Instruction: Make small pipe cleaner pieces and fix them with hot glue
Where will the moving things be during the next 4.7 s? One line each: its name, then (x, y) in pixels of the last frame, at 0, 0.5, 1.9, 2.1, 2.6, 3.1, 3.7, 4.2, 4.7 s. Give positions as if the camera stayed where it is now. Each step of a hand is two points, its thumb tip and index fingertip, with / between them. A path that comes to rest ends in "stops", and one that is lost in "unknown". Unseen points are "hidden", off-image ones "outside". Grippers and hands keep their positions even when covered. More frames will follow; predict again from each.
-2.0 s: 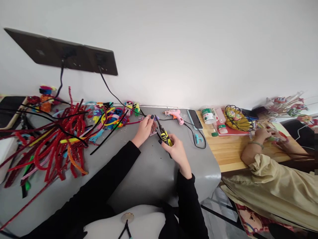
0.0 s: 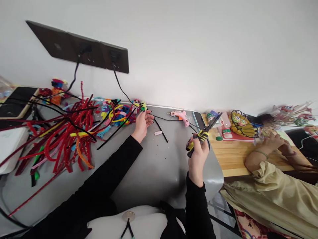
yellow and black pliers: (202, 135) (199, 140) (168, 140) (186, 131) (189, 132) (166, 143) (176, 144) (201, 135) (174, 150)
small purple pipe cleaner piece: (217, 116) (213, 121) (160, 120) (182, 112) (191, 112) (156, 119) (167, 122) (204, 113) (166, 122)
left hand: (146, 111)/(149, 113) (150, 110)/(151, 114) (152, 112)/(154, 116) (153, 112)/(154, 116) (153, 112)/(154, 116) (153, 112)/(153, 115) (155, 113)/(154, 115) (152, 111)/(150, 113) (154, 112)/(150, 110)
right hand: (189, 141)/(190, 139) (185, 146)/(187, 144) (171, 147)/(173, 141) (176, 142)/(179, 138) (176, 141)/(178, 139) (164, 152)/(166, 145) (172, 154)/(174, 147) (184, 146)/(186, 143) (170, 160)/(171, 151)

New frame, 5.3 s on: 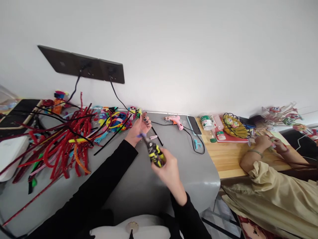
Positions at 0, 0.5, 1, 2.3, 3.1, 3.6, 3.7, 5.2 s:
yellow and black pliers: (155, 152) (160, 132) stops
small purple pipe cleaner piece: (142, 135) (152, 117) (151, 118) (149, 118) (149, 118) stops
left hand: (146, 112)/(147, 115) (155, 118)/(153, 124) (149, 115)/(148, 122) (149, 115)/(149, 121) (150, 115)/(148, 122) (150, 115)/(148, 123) (150, 115)/(148, 123) (152, 117)/(150, 124)
right hand: (156, 161)/(156, 150) (159, 139)/(160, 135) (158, 141)/(158, 136) (157, 142)/(159, 132) (158, 141)/(160, 132) (158, 140)/(160, 131) (158, 140)/(160, 131) (161, 140)/(162, 136)

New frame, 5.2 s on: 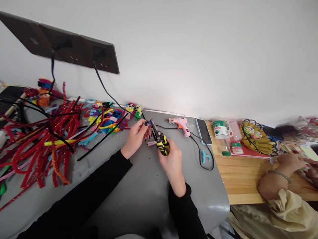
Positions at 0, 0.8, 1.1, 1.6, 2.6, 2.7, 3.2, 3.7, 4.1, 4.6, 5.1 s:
yellow and black pliers: (160, 139) (164, 140) (161, 140) (160, 140) (162, 140) (163, 140) (168, 139) (163, 139) stops
small purple pipe cleaner piece: (150, 123) (151, 124) (149, 123) (149, 123) (152, 125) (153, 125) (151, 123) (151, 129) (147, 121) (140, 116) (143, 118)
left hand: (150, 122)/(149, 129) (150, 122)/(149, 128) (150, 122)/(149, 128) (149, 121)/(148, 128) (152, 123)/(151, 130) (153, 123)/(151, 130) (151, 122)/(151, 128) (148, 126)/(152, 128) (143, 121)/(146, 120) (140, 116)/(142, 122) (143, 117)/(144, 123)
right hand: (161, 149)/(162, 144) (159, 148)/(162, 143) (160, 149)/(162, 141) (159, 150)/(162, 140) (161, 148)/(164, 143) (161, 148)/(164, 145) (162, 146)/(166, 141) (166, 148)/(171, 137) stops

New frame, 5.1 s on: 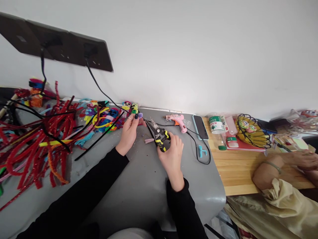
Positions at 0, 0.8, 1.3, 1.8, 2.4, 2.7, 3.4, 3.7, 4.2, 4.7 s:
yellow and black pliers: (160, 135) (159, 137) (160, 137) (160, 137) (159, 137) (159, 137) (161, 136) (160, 137) (165, 135) (167, 137)
small purple pipe cleaner piece: (139, 116) (145, 119) (146, 120) (146, 119) (148, 121) (148, 121) (147, 119) (145, 118) (144, 121) (137, 134)
left hand: (139, 115)/(141, 120) (145, 118)/(146, 123) (145, 119)/(146, 124) (146, 118)/(146, 126) (148, 119)/(147, 125) (148, 119)/(147, 124) (145, 117)/(146, 124) (144, 117)/(144, 122) (146, 123)/(146, 119) (136, 137)/(138, 133)

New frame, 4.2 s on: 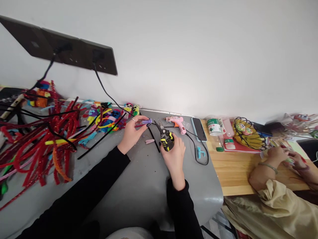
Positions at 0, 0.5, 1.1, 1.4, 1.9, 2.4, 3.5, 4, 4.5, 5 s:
yellow and black pliers: (165, 136) (166, 137) (169, 141) stops
small purple pipe cleaner piece: (146, 122) (138, 135) (132, 154) stops
small pink pipe cleaner piece: (150, 141) (150, 141) (148, 146) (146, 186) (166, 225) outside (147, 161) (147, 155) stops
bunch of mostly red pipe cleaners: (46, 137) (46, 137) (46, 137) (46, 137) (46, 137) (46, 137) (56, 134) (69, 135) (88, 136) (83, 135)
left hand: (147, 124)/(147, 120) (138, 137)/(139, 134) (135, 158)/(138, 153) (143, 188)/(146, 182) (164, 231)/(170, 223) (146, 233)/outside (57, 134)/(14, 125) (78, 134)/(74, 124) (103, 148)/(106, 135) (99, 147)/(100, 132)
right hand: (164, 144)/(171, 134) (166, 143)/(170, 135) (152, 149)/(149, 148) (150, 187)/(147, 185) (170, 229)/(168, 220) outside (150, 168)/(145, 163) (153, 167)/(150, 159) (152, 168)/(147, 160) (151, 168)/(147, 161)

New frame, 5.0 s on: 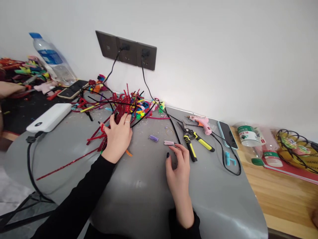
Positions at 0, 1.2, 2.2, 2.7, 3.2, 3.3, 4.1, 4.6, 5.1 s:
small pink pipe cleaner piece: (168, 143) (168, 143) (168, 143) (168, 143) (168, 143) (168, 143) (168, 143) (165, 140) (163, 139)
bunch of mostly red pipe cleaners: (118, 114) (94, 109) (83, 89) (103, 104) (97, 106) stops
pink hot glue gun: (202, 122) (202, 122) (202, 122) (202, 122) (202, 122) (203, 122) (194, 119) (189, 126) (182, 129)
left hand: (128, 127)/(130, 116) (92, 112)/(95, 99) (77, 93)/(72, 82) (103, 108)/(100, 100) (152, 141)/(156, 136) (153, 140)/(156, 139) (162, 144)/(163, 140) (160, 140)/(161, 142) (157, 140)/(159, 141)
right hand: (171, 158)/(168, 149) (171, 158)/(167, 149) (170, 157)/(167, 149) (171, 157)/(167, 149) (206, 131)/(206, 126) (205, 125)/(208, 124) (192, 128)/(200, 121) (189, 133)/(194, 128) (184, 136)/(188, 132)

